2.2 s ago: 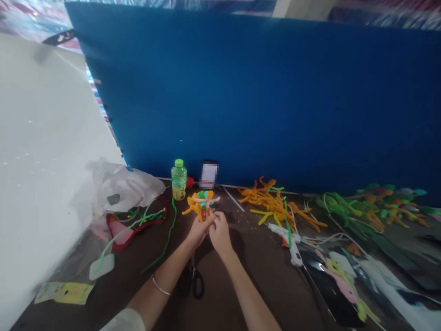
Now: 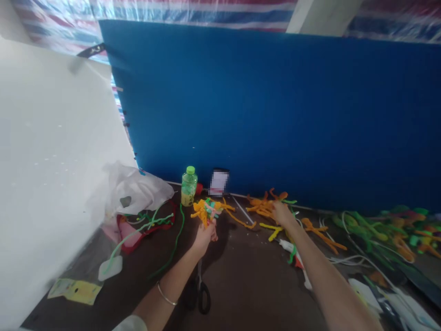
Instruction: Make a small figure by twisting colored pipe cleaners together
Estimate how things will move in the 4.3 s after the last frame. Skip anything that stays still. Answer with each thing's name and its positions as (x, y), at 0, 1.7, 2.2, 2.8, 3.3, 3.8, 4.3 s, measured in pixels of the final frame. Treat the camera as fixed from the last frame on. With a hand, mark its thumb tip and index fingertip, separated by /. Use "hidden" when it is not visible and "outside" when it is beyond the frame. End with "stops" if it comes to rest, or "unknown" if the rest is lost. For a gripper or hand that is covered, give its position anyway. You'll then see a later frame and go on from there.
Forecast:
orange pipe cleaner figure: hidden hidden (277, 199) (273, 187) (206, 217) hidden hidden
orange pipe cleaner figure: hidden hidden hidden hidden hidden (272, 212) (265, 190)
right hand: (273, 208)/(268, 208) (215, 235)/(209, 227) (266, 206)/(259, 201) (267, 194)/(262, 197) (214, 227)/(207, 222) (269, 209)/(267, 211) (269, 200)/(266, 201)

